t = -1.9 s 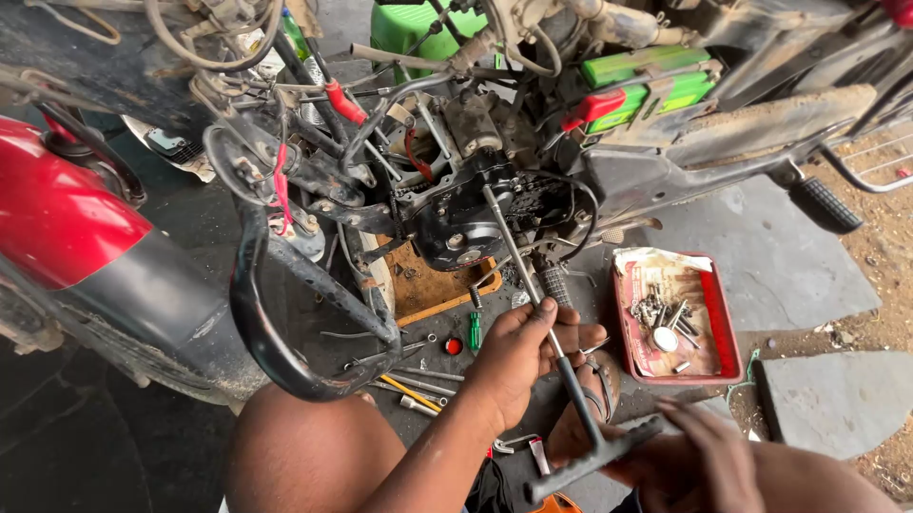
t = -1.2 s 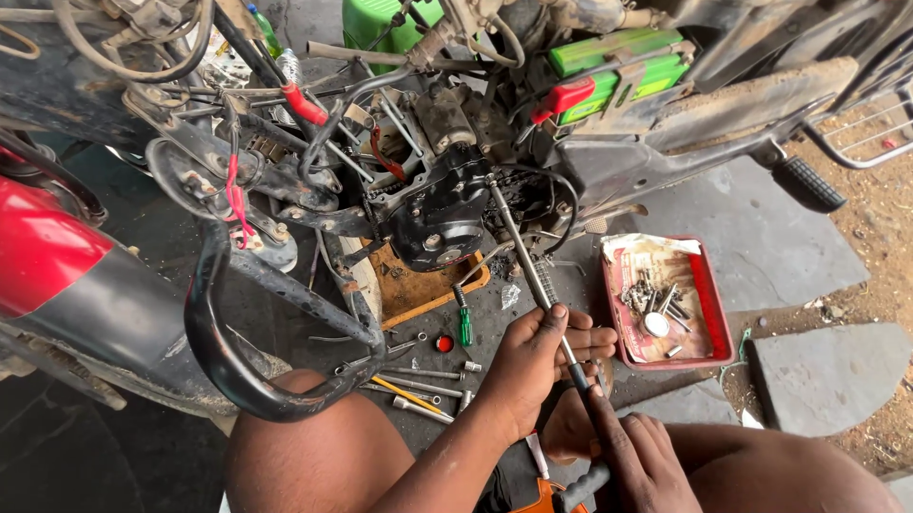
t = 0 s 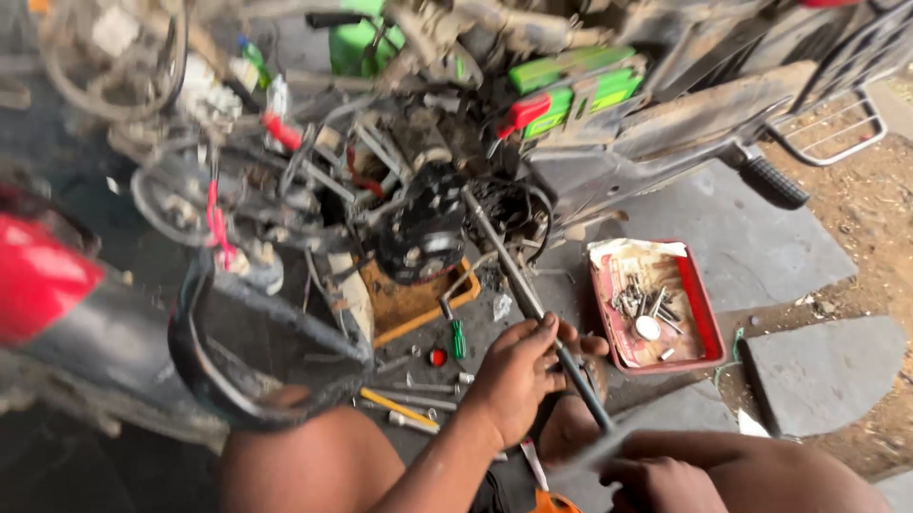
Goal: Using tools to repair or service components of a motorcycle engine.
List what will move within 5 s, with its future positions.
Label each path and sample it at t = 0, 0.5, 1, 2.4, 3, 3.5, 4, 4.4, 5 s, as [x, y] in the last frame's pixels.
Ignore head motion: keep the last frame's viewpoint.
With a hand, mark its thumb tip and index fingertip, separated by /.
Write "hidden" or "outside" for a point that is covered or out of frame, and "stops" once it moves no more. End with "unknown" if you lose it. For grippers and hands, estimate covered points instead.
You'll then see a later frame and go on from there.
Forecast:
T-handle socket wrench with dark grip: [545, 325] [540, 318] [540, 319] [514, 335] [514, 330] [522, 319] [521, 319] [544, 318] [520, 323]
left hand: [549, 317]/[565, 336] [545, 309]/[563, 324] [557, 319]/[571, 325] [500, 299]/[511, 290] [509, 304]/[523, 296] [531, 322]/[545, 338] [531, 319]/[543, 332] [541, 323]/[552, 336] [514, 309]/[525, 318]
right hand: [622, 496]/[603, 471] [647, 448]/[716, 401] [622, 450]/[656, 431] [546, 431]/[553, 375] [539, 412]/[540, 365] [600, 479]/[594, 449] [608, 433]/[634, 390] [614, 430]/[632, 388] [573, 449]/[598, 430]

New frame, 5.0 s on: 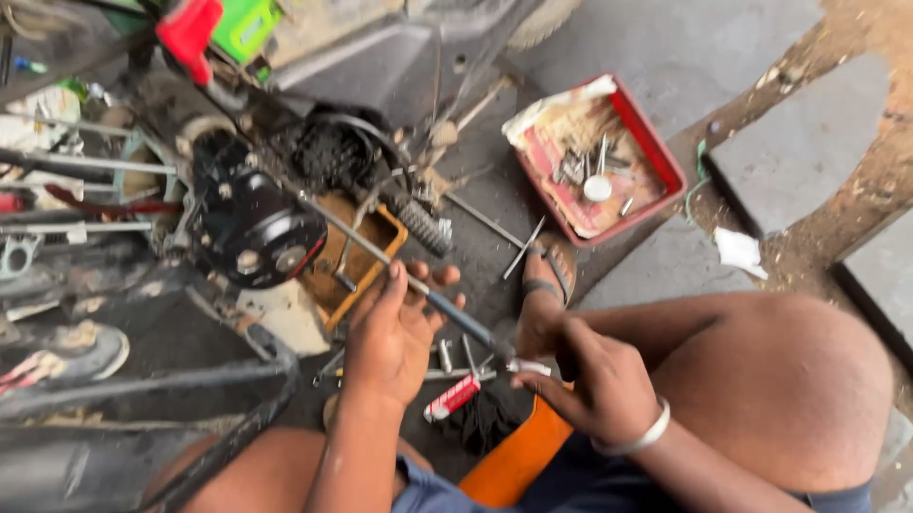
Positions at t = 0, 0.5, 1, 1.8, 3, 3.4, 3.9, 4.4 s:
T-handle socket wrench with dark grip: [408, 279] [418, 283] [407, 273] [423, 268] [420, 299] [428, 286] [424, 282] [435, 277]
left hand: [394, 268]/[413, 270] [423, 279]/[446, 286] [406, 270]/[426, 281] [417, 270]/[437, 271] [392, 277]/[407, 266] [433, 289]/[459, 297] [415, 283]/[432, 290] [430, 274]/[442, 279]
right hand: [516, 383]/[539, 351] [509, 398]/[521, 333] [538, 405]/[522, 355] [533, 390]/[519, 343] [487, 380]/[459, 312] [491, 324]/[471, 322] [568, 373]/[576, 371] [522, 359]/[557, 274]

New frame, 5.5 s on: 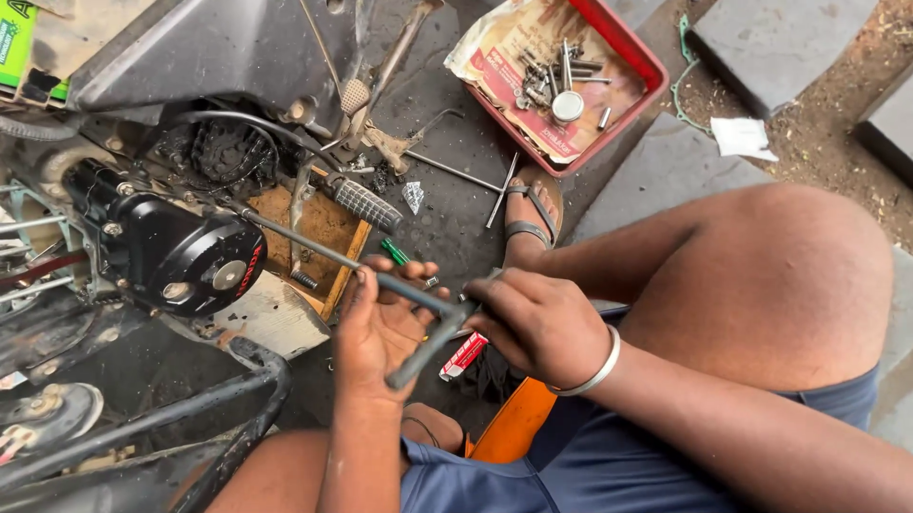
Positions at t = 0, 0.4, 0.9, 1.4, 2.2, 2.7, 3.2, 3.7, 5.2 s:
T-handle socket wrench with dark grip: [362, 269] [364, 267] [358, 271] [351, 289] [364, 289] [360, 304] [362, 308] [394, 316] [385, 304]
left hand: [363, 272]/[383, 265] [355, 271]/[380, 270] [352, 271]/[374, 274] [331, 275]/[357, 274] [334, 273]/[359, 269] [328, 281]/[350, 282] [323, 277]/[345, 279] [355, 283]/[383, 281] [370, 286]/[390, 295]
right hand: [471, 327]/[471, 287] [499, 357]/[474, 318] [509, 348]/[469, 295] [509, 398]/[465, 365] [468, 362]/[462, 351] [505, 396]/[461, 366] [474, 381]/[465, 312] [470, 393]/[439, 328] [515, 383]/[490, 350]

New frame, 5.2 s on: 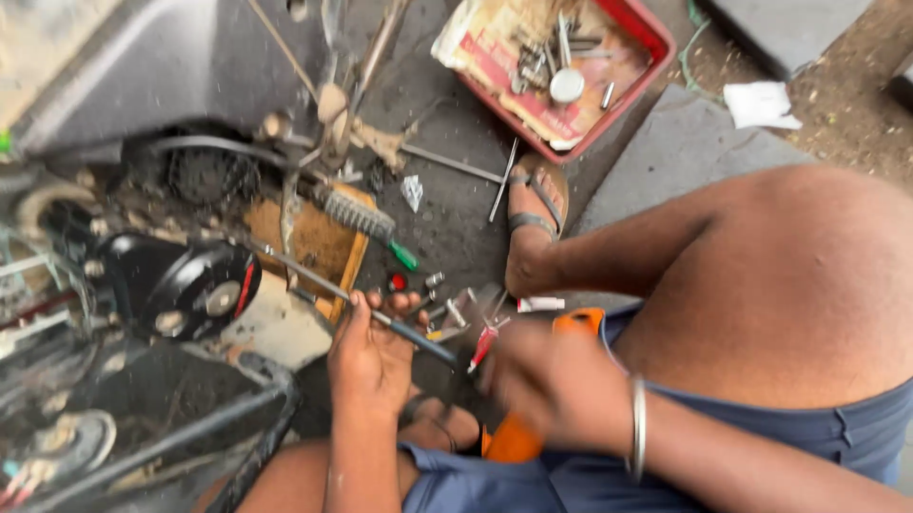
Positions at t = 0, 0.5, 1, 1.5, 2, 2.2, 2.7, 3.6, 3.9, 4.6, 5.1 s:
T-handle socket wrench with dark grip: [371, 312] [362, 302] [357, 304] [352, 310] [367, 308] [375, 310] [379, 312] [383, 290] [363, 300] [367, 302] [372, 299]
left hand: [354, 294]/[375, 302] [335, 287]/[360, 293] [325, 284]/[346, 290] [312, 289]/[337, 298] [323, 284]/[347, 289] [336, 283]/[359, 288] [345, 287]/[367, 287] [368, 289]/[394, 289] [360, 289]/[380, 297] [341, 284]/[360, 291] [336, 282]/[355, 288]
right hand: [505, 393]/[479, 360] [499, 421]/[439, 388] [512, 420]/[491, 404] [504, 398]/[492, 376] [448, 403]/[443, 349] [464, 420]/[438, 320] [450, 380]/[439, 333] [431, 336]/[427, 321] [510, 364]/[484, 347] [515, 408]/[477, 380] [503, 391]/[445, 346]

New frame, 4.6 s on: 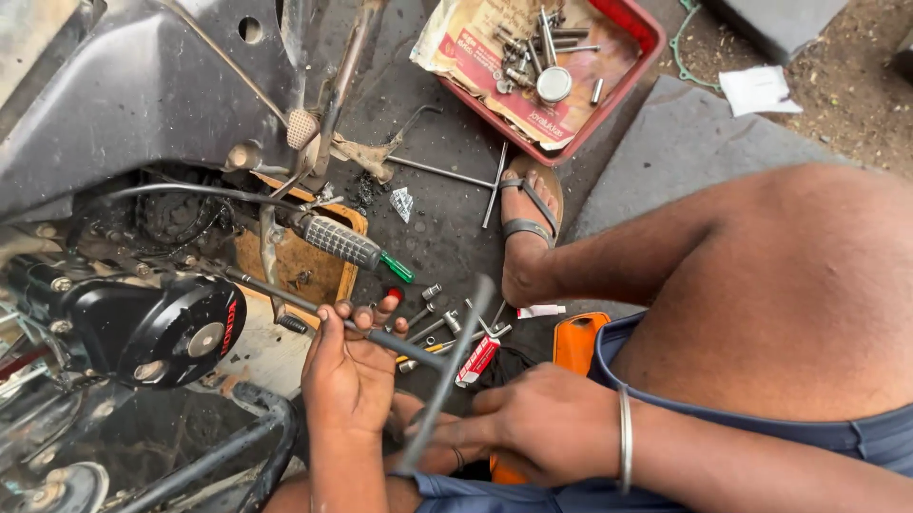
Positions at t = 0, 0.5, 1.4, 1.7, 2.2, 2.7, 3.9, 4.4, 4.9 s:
T-handle socket wrench with dark grip: [349, 326] [354, 323] [364, 330] [362, 330] [367, 333] [366, 342] [363, 348] [352, 358] [326, 386]
left hand: [323, 309]/[343, 315] [319, 307]/[339, 311] [361, 322]/[396, 321] [360, 318]/[398, 325] [421, 358]/[433, 373] [435, 408]/[456, 454] [291, 315]/[290, 291] [272, 324]/[272, 295] outside/[389, 438]
right hand: [506, 421]/[467, 396] [492, 407]/[428, 367] [453, 390]/[452, 364] [466, 422]/[484, 402] [435, 389]/[389, 346] [431, 392]/[387, 348] [438, 419]/[392, 362] [430, 413]/[378, 372] [438, 464]/[382, 402]

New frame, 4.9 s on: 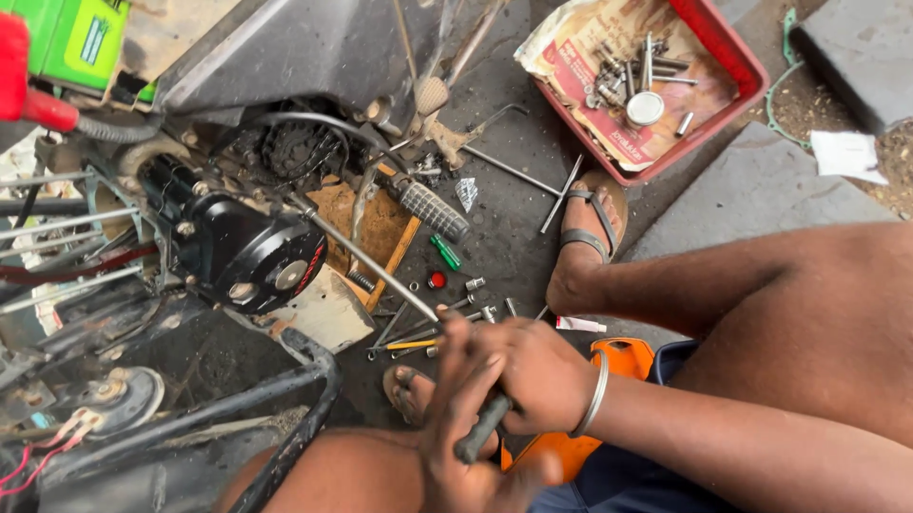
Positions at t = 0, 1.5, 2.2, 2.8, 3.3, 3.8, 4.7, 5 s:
T-handle socket wrench with dark grip: [418, 304] [420, 311] [423, 301] [427, 321] [407, 313] [405, 341] [413, 333] [415, 333]
left hand: [534, 446]/[489, 353] [374, 282]/[350, 247] [555, 325]/[541, 361] [375, 281]/[351, 251] [367, 296]/[332, 245] [616, 365]/[576, 385] [359, 306]/[329, 266] [370, 319]/[329, 266]
right hand: [489, 411]/[454, 339] [465, 380]/[461, 324] [505, 394]/[500, 384] [488, 402]/[480, 365] [493, 386]/[470, 332] [468, 394]/[447, 382] [465, 408]/[458, 351] [499, 395]/[466, 338]

